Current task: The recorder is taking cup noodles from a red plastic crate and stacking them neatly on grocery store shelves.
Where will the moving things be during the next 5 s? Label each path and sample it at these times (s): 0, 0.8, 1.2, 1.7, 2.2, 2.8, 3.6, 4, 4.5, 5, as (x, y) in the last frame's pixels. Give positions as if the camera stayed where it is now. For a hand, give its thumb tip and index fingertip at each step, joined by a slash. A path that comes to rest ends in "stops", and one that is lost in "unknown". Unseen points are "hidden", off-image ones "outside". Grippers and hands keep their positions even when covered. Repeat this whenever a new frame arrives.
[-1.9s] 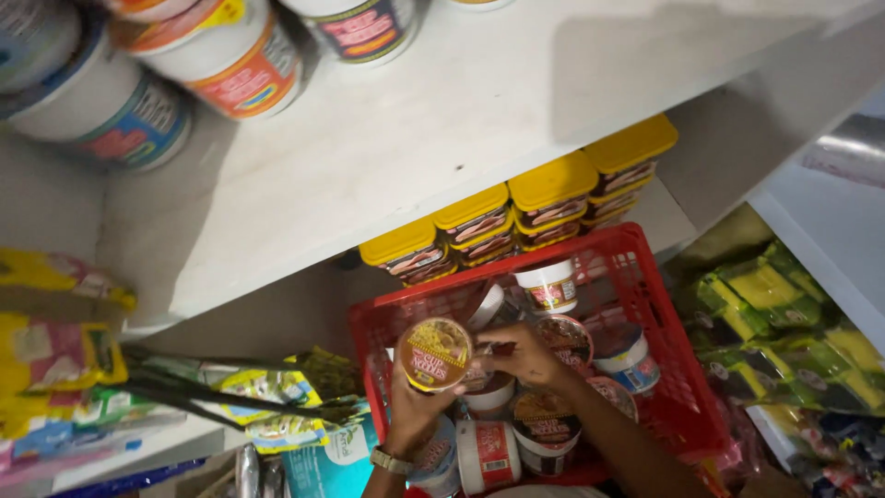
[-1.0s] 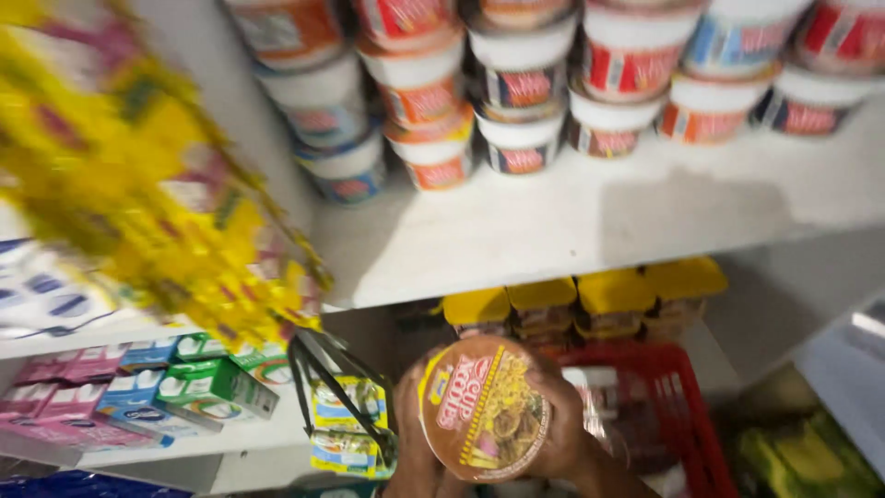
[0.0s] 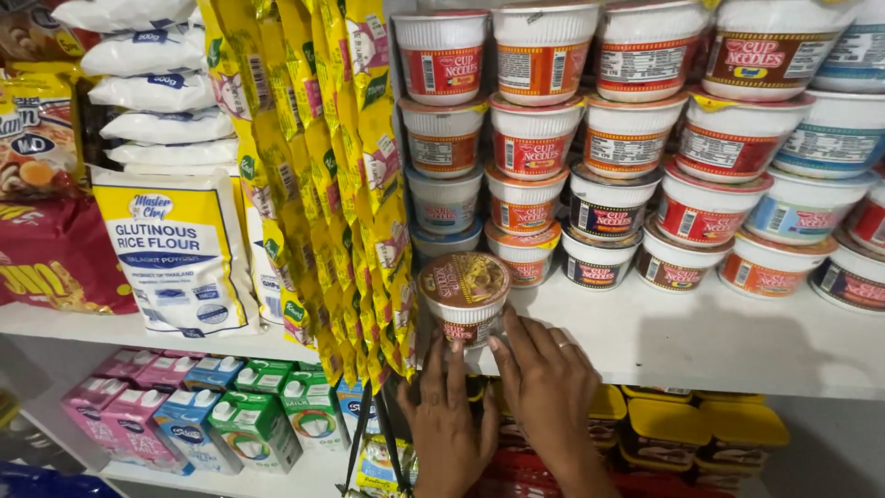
brown-lidded noodle cup: (465, 296) (449, 289) (441, 288) (440, 287) (445, 296) stops
black-lidded noodle cup: hidden hidden hidden hidden outside outside outside (584, 496) (588, 400) (539, 317)
left hand: (490, 391)/(453, 341) (484, 392)/(449, 344) (485, 395)/(450, 342) (485, 398)/(452, 339) outside/(550, 472) outside/(537, 496) outside/(546, 455) outside/(547, 440) (582, 458)/(540, 380) (542, 392)/(491, 332)
right hand: (491, 340)/(510, 308) (482, 343)/(492, 300) (482, 345)/(481, 295) (483, 344)/(485, 303) outside/(550, 495) outside outside/(595, 487) outside/(611, 461) (567, 467)/(630, 376) (544, 355)/(600, 291)

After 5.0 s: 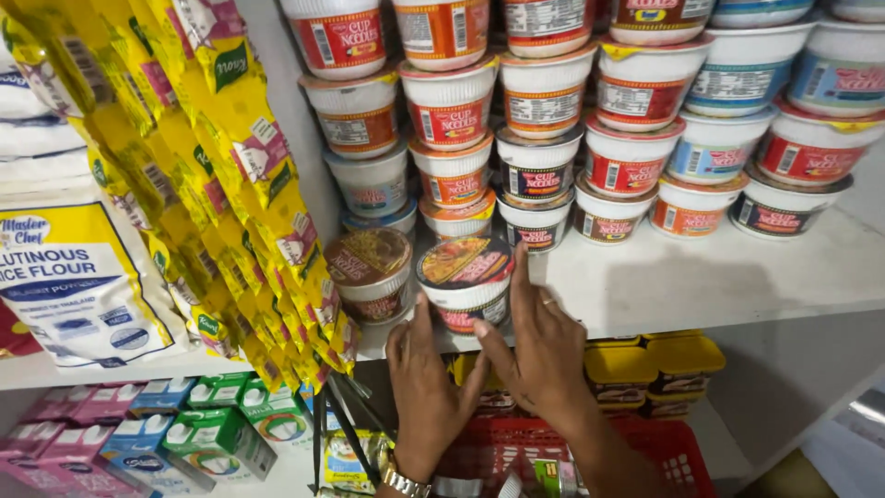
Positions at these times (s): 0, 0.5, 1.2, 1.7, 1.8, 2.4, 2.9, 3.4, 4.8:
black-lidded noodle cup: (467, 281) (459, 270) (422, 238) (356, 226) (352, 222) (361, 230) stops
black-lidded noodle cup: hidden hidden hidden hidden hidden hidden (505, 492) (535, 443) (552, 269)
left hand: (483, 355)/(422, 303) (483, 354)/(425, 300) (450, 342)/(389, 284) (417, 330)/(350, 280) (416, 330)/(351, 279) (457, 406)/(420, 340) outside/(488, 469) outside/(510, 412) (561, 358)/(494, 262)
right hand: (477, 318)/(525, 247) (461, 317)/(508, 247) (418, 299)/(484, 223) (380, 274)/(399, 238) (378, 275)/(396, 240) (438, 384)/(442, 365) outside/(496, 460) (532, 491)/(541, 404) (542, 326)/(611, 250)

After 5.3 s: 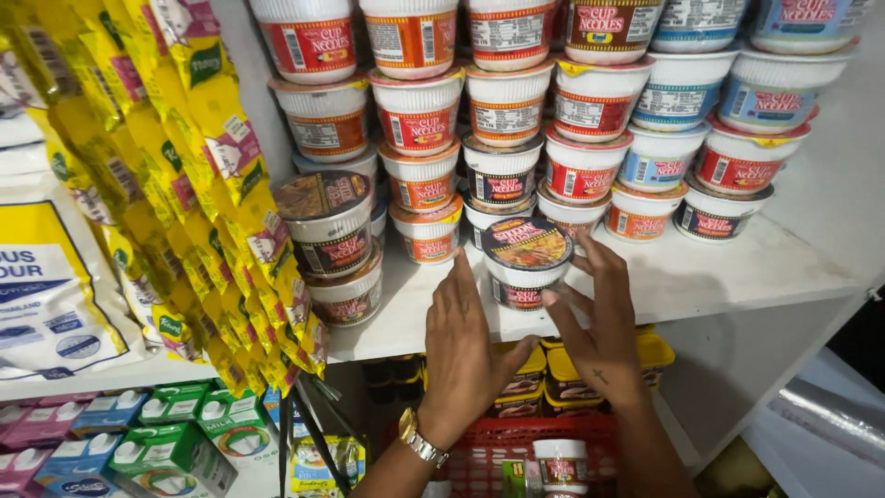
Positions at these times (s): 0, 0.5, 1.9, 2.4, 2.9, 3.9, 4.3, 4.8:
black-lidded noodle cup: (527, 261) (500, 245) (321, 173) stops
light blue noodle cup: hidden hidden hidden outside (492, 474) (500, 301) (514, 295) (511, 287)
red-lidded noodle cup: hidden hidden hidden outside (551, 485) (679, 289) stops
left hand: (533, 343)/(453, 254) (520, 332)/(447, 243) (453, 442)/(417, 357) outside outside/(492, 442) (468, 354)/(435, 254) (469, 346)/(440, 256) (474, 348)/(434, 252)
right hand: (545, 295)/(581, 231) (504, 287)/(543, 220) (438, 391)/(434, 375) outside outside/(513, 449) (496, 340)/(550, 249) (518, 327)/(556, 249) (536, 328)/(564, 256)

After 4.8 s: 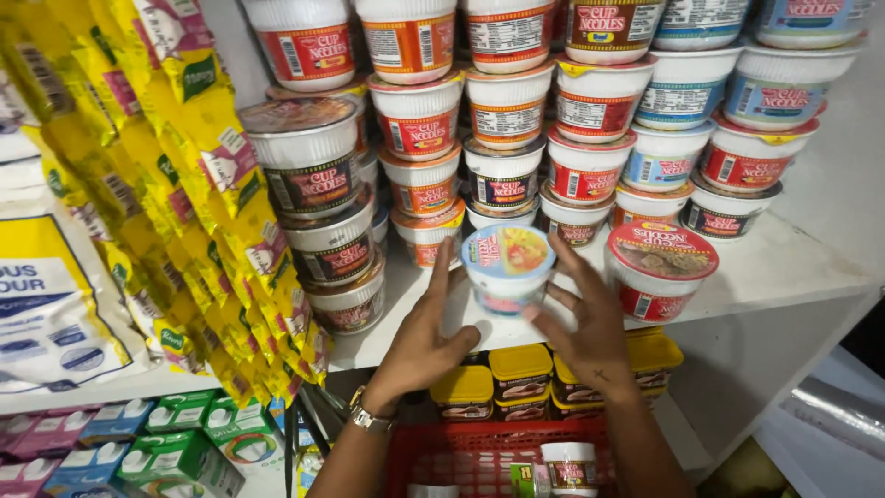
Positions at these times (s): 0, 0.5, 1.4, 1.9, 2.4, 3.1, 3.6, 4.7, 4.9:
light blue noodle cup: (507, 268) (485, 262) outside outside (296, 41) stops
red-lidded noodle cup: (658, 270) (658, 270) (658, 270) (658, 270) (658, 270) (560, 244) (490, 251) (455, 254) (467, 268)
left hand: (472, 328)/(431, 235) (488, 308)/(435, 227) (300, 16)/outside (302, 32)/outside (446, 160)/(439, 69) (550, 288)/(511, 213) (466, 305)/(419, 231) (443, 294)/(402, 236) (434, 295)/(418, 240)
right hand: (532, 307)/(558, 236) (497, 305)/(519, 230) (344, 68)/outside (344, 104)/outside (505, 188)/(518, 119) (577, 290)/(603, 210) (532, 294)/(533, 206) (513, 295)/(526, 207) (503, 306)/(516, 216)

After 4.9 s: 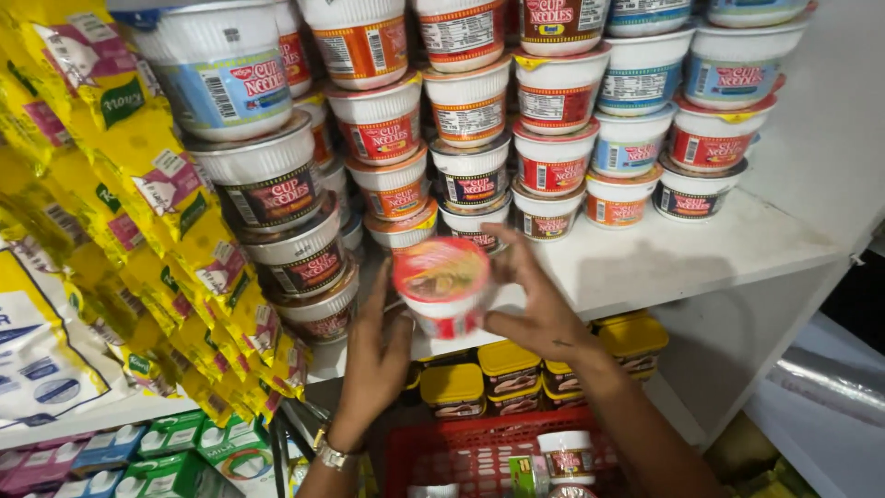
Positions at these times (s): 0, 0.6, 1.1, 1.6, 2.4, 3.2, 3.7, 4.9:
red-lidded noodle cup: (442, 286) (428, 270) (411, 269) (417, 287) stops
red and black noodle cup: hidden hidden hidden outside (584, 480) (512, 411) (538, 397) (522, 405)
left hand: (408, 319)/(388, 263) (412, 318)/(382, 261) (403, 327)/(378, 264) (458, 454)/(465, 422) (581, 497)/(562, 445) (495, 424)/(502, 410) (538, 453)/(501, 386) (489, 442)/(501, 386)
right hand: (479, 326)/(488, 231) (449, 318)/(458, 241) (414, 318)/(427, 262) (510, 458)/(502, 436) (607, 492)/(610, 457) (538, 451)/(589, 405) (577, 427)/(553, 398) (519, 461)/(587, 431)

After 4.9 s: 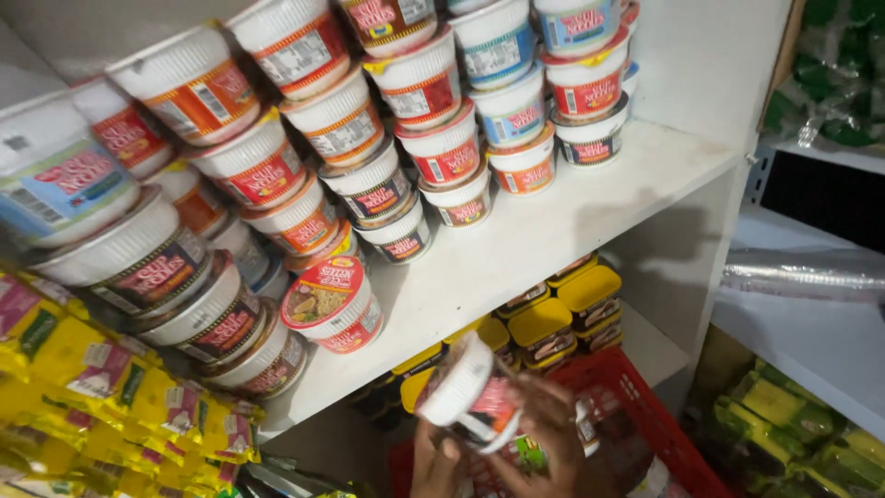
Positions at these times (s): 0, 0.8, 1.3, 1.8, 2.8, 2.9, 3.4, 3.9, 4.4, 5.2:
red and black noodle cup: (472, 394) (317, 263) (289, 260) (318, 279) stops
brown-lidded noodle cup: hidden hidden hidden hidden (578, 442) (576, 430) (539, 398) (509, 314) (489, 252) (462, 255)
left hand: (446, 441)/(454, 380) (322, 320)/(264, 274) (311, 324)/(246, 293) (379, 370)/(311, 327) (566, 452)/(550, 430) (574, 456)/(545, 418) (572, 457)/(488, 374) (531, 358)/(454, 289) (492, 299)/(455, 232) (457, 288)/(413, 225)
right hand: (479, 449)/(523, 405) (350, 337)/(368, 221) (312, 316)/(319, 214) (369, 340)/(381, 266) (583, 446)/(587, 414) (591, 433)/(589, 406) (586, 401)/(584, 335) (555, 319)/(550, 264) (520, 297)/(520, 273) (481, 298)/(497, 224)

